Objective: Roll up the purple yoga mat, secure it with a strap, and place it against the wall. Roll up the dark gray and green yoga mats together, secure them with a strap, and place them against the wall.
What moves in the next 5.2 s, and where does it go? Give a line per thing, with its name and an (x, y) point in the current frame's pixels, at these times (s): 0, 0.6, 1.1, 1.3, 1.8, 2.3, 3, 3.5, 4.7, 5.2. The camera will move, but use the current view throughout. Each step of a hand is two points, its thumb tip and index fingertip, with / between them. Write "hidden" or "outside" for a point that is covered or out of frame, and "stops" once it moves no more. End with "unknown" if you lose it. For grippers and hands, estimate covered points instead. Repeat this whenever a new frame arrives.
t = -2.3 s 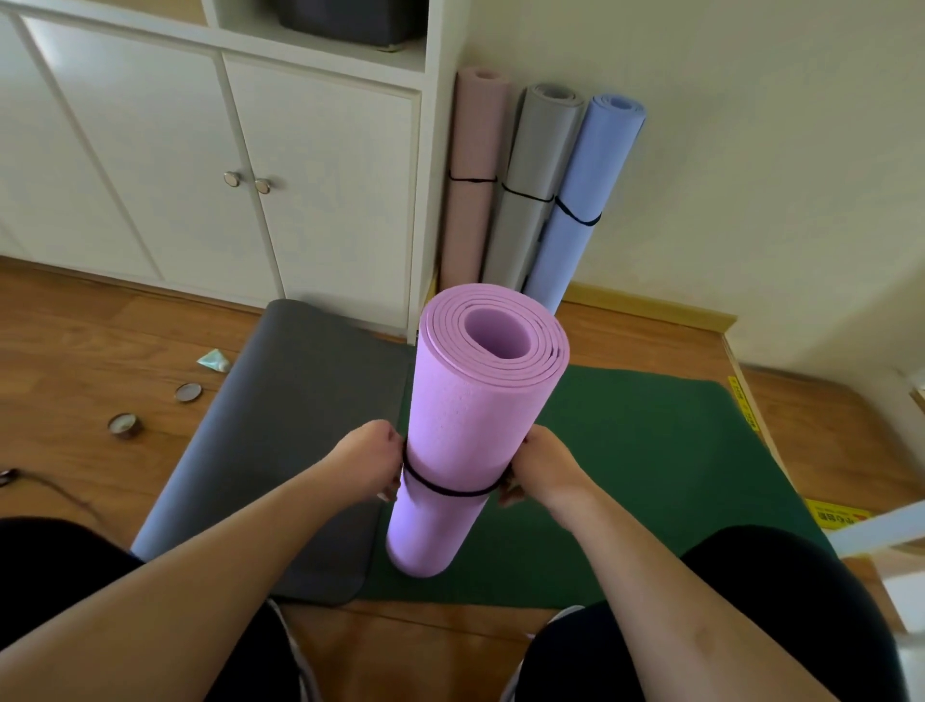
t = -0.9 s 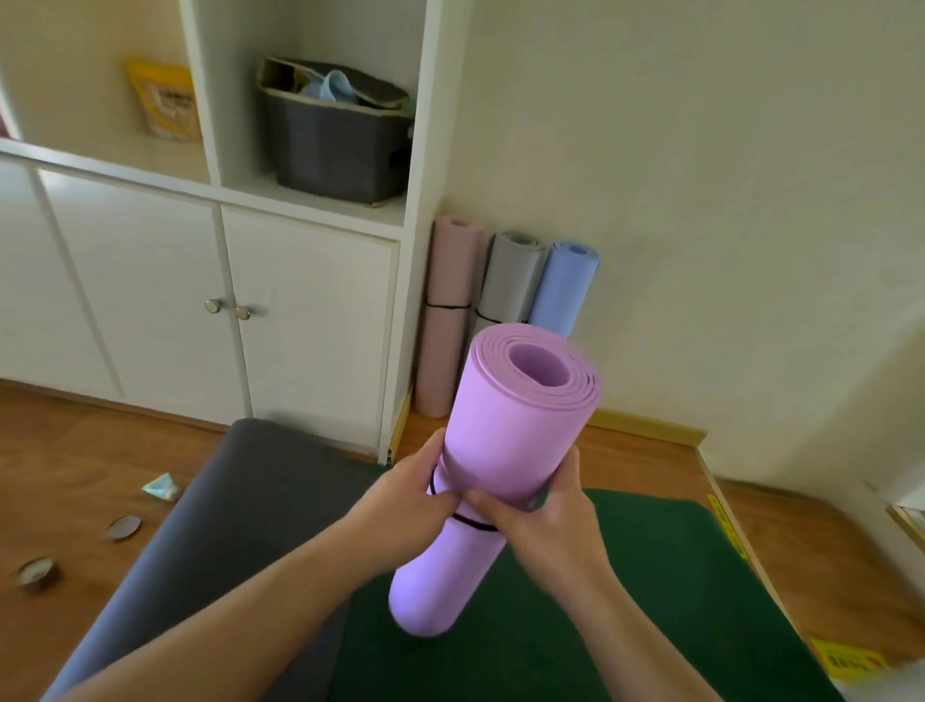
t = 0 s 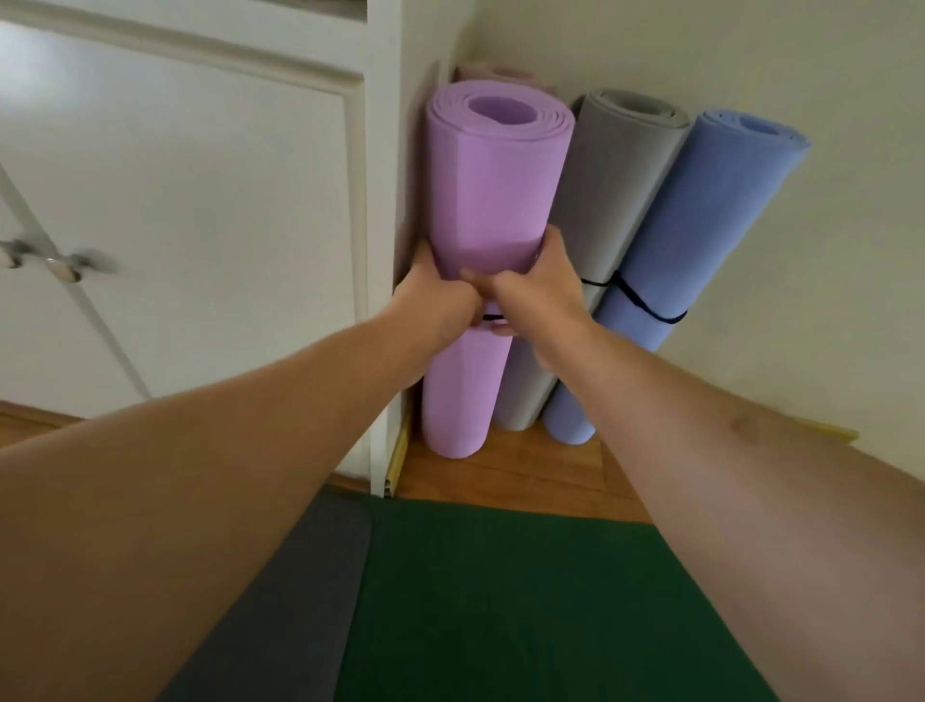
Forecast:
rolled purple yoga mat with black strap: (484, 253) (497, 264) (505, 265) (502, 282) stops
dark gray and green yoga mat: (484, 608) (484, 608) (484, 608) (484, 608) (484, 608) outside outside outside hidden outside
left hand: (472, 316)/(446, 235) (469, 326)/(452, 253) (469, 354)/(458, 292) (451, 391)/(448, 333) outside/(284, 683) outside outside outside unknown
right hand: (464, 280)/(516, 233) (488, 274)/(540, 246) (519, 314)/(561, 267) (523, 349)/(561, 308) outside outside outside outside unknown

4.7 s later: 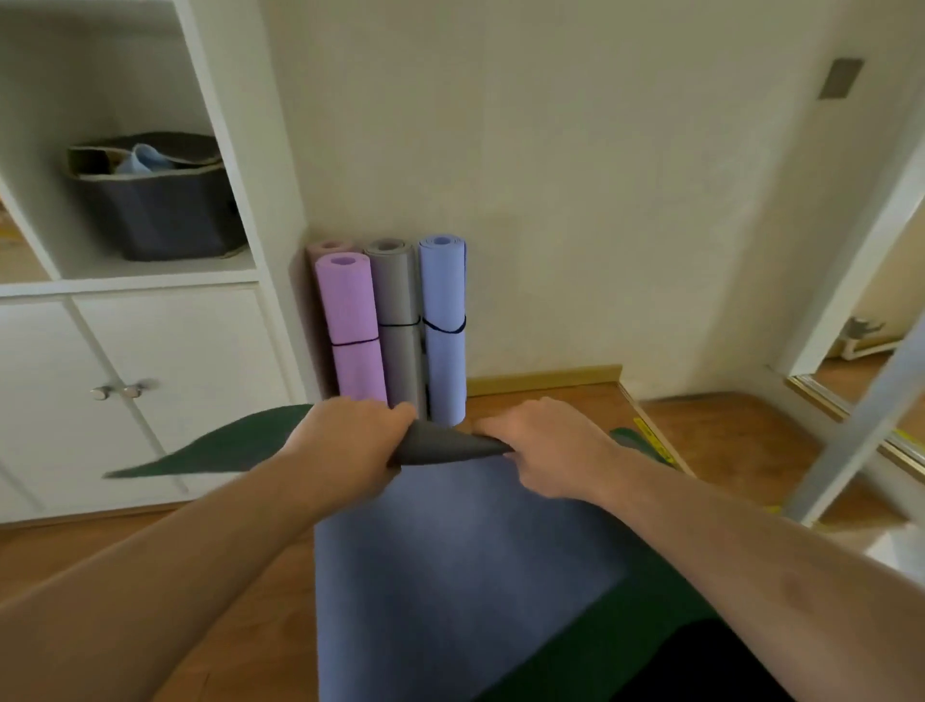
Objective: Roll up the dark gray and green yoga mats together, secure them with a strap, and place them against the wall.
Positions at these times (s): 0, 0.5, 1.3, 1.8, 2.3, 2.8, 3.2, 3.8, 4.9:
dark gray and green yoga mat: (470, 557) (551, 570) (585, 556) (572, 570) (559, 564) (528, 528) (394, 467) (314, 467) (351, 566)
left hand: (398, 459)/(405, 426) (554, 509)/(554, 512) (571, 531)/(578, 538) (576, 528)/(583, 534) (570, 509)/(603, 487) (519, 399)/(517, 405) (345, 245)/(358, 257) (294, 279)/(282, 270) (300, 554)/(313, 520)
right hand: (517, 447)/(485, 453) (634, 537)/(643, 517) (752, 605)/(822, 629) (770, 594)/(772, 589) (643, 553)/(612, 531) (583, 416)/(581, 419) (486, 289)/(436, 271) (415, 294)/(373, 285) (361, 533)/(364, 493)

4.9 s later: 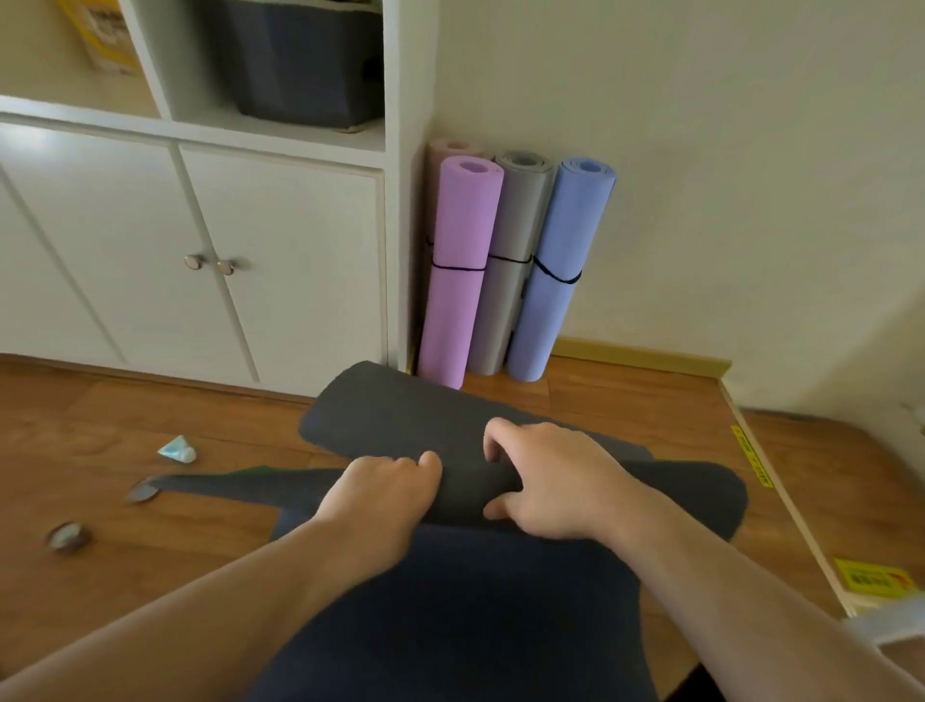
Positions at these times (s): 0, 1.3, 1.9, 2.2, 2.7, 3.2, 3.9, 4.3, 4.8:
dark gray and green yoga mat: (462, 543) (445, 581) (464, 581) (471, 581) (467, 588) (465, 585) (463, 589) stops
left hand: (399, 507)/(419, 473) (405, 548)/(417, 537) (420, 557)/(424, 496) (432, 517)/(436, 506) (451, 532)/(429, 525) (440, 540)/(434, 510) (437, 535)/(433, 502) (440, 546)/(428, 528) (430, 525)/(435, 506)
right hand: (484, 511)/(492, 462) (489, 549)/(512, 489) (525, 533)/(520, 535) (523, 519)/(532, 507) (498, 517)/(520, 514) (518, 531)/(524, 540) (524, 535)/(510, 540) (491, 545)/(499, 500) (496, 554)/(504, 535)

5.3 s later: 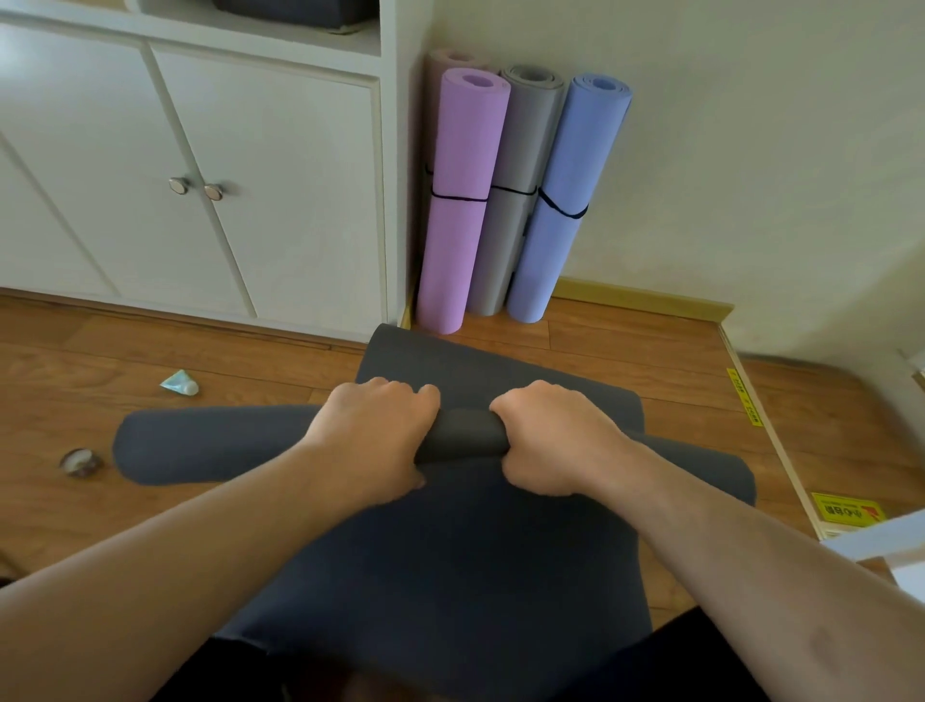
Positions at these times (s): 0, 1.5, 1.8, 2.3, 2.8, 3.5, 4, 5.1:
left hand: (429, 465)/(424, 417) (420, 445)/(426, 419) (422, 463)/(420, 424) (421, 475)/(418, 428) (424, 480)/(417, 423) (439, 483)/(445, 413) (440, 493)/(430, 427) (448, 491)/(444, 420)
right hand: (520, 451)/(508, 448) (502, 466)/(501, 425) (507, 471)/(498, 444) (488, 475)/(489, 420) (478, 477)/(465, 398) (495, 474)/(494, 425) (485, 482)/(482, 409) (505, 502)/(490, 394)

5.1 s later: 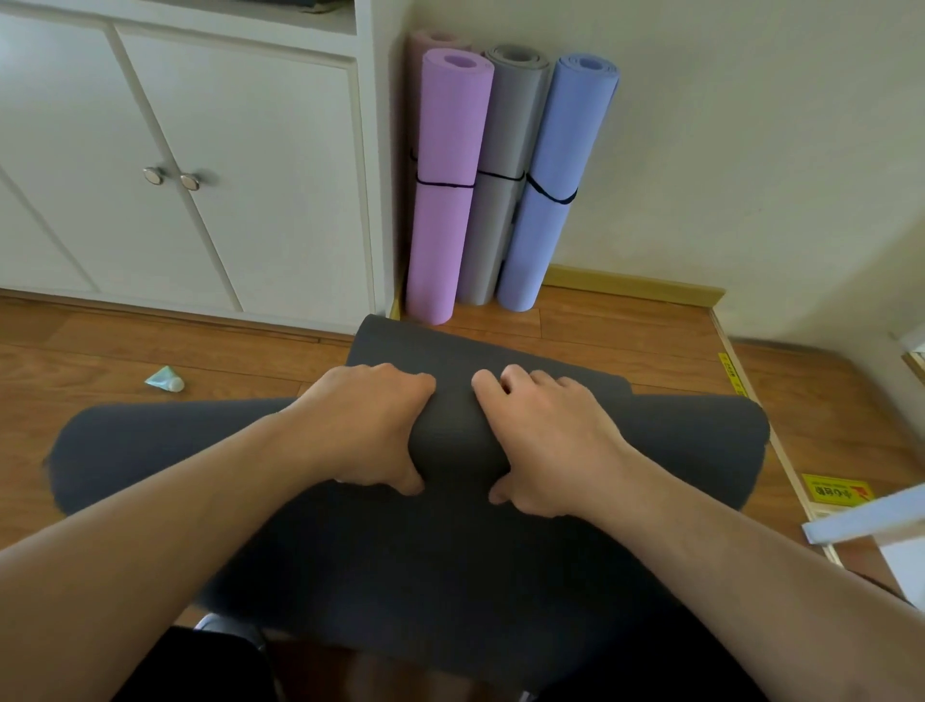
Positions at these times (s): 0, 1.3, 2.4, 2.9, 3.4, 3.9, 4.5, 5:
dark gray and green yoga mat: (448, 485) (461, 465) (468, 469) (472, 487) (472, 478) (470, 515) (454, 539) (452, 543)
left hand: (432, 482)/(428, 410) (448, 468)/(441, 380) (454, 476)/(461, 400) (497, 492)/(496, 406) (460, 489)/(462, 407) (468, 526)/(478, 437) (479, 524)/(488, 438) (494, 528)/(495, 438)
right hand: (491, 491)/(475, 382) (491, 463)/(488, 371) (492, 495)/(488, 378) (483, 454)/(486, 399) (633, 299)/(601, 365) (528, 383)/(542, 408) (493, 369)/(498, 394) (544, 327)/(502, 400)

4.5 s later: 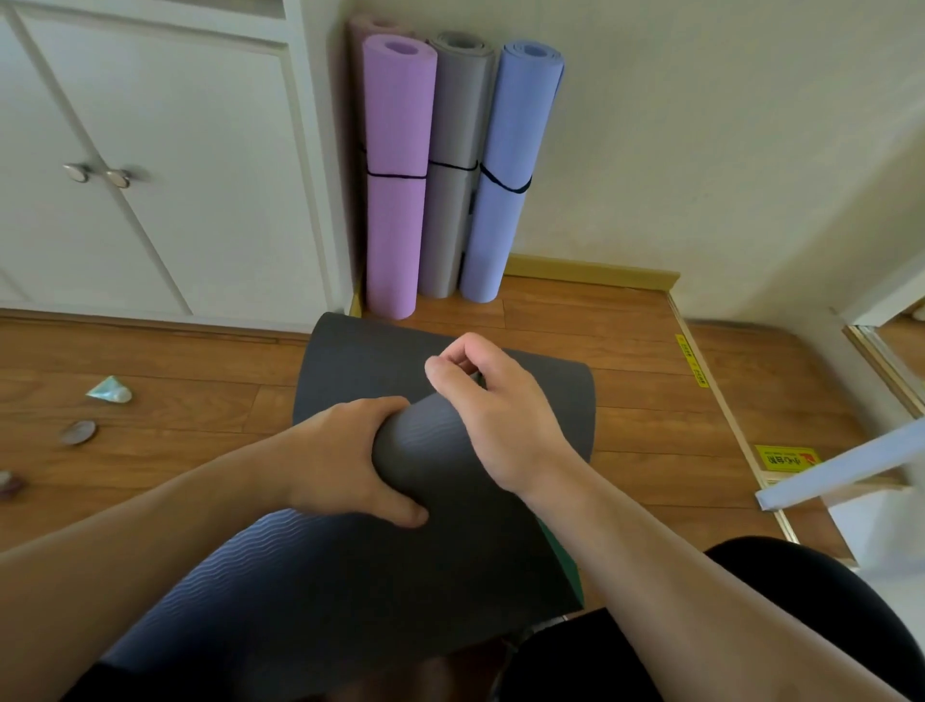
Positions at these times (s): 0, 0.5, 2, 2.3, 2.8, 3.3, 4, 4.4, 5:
dark gray and green yoga mat: (397, 536) (397, 540) (375, 475) (364, 479) (416, 481) (422, 465) (430, 475) (435, 478) (406, 452)
left hand: (423, 518)/(434, 431) (440, 521)/(441, 430) (336, 471)/(361, 397) (347, 463)/(349, 403) (413, 512)/(405, 350) (424, 457)/(412, 376) (439, 466)/(432, 385) (460, 479)/(456, 393) (403, 449)/(394, 363)
right hand: (429, 361)/(436, 387) (482, 316)/(445, 392) (573, 372)/(568, 320) (583, 388)/(573, 330) (558, 368)/(564, 328) (569, 346)/(586, 336) (543, 414)/(578, 304) (465, 470)/(467, 373) (509, 474)/(513, 330)

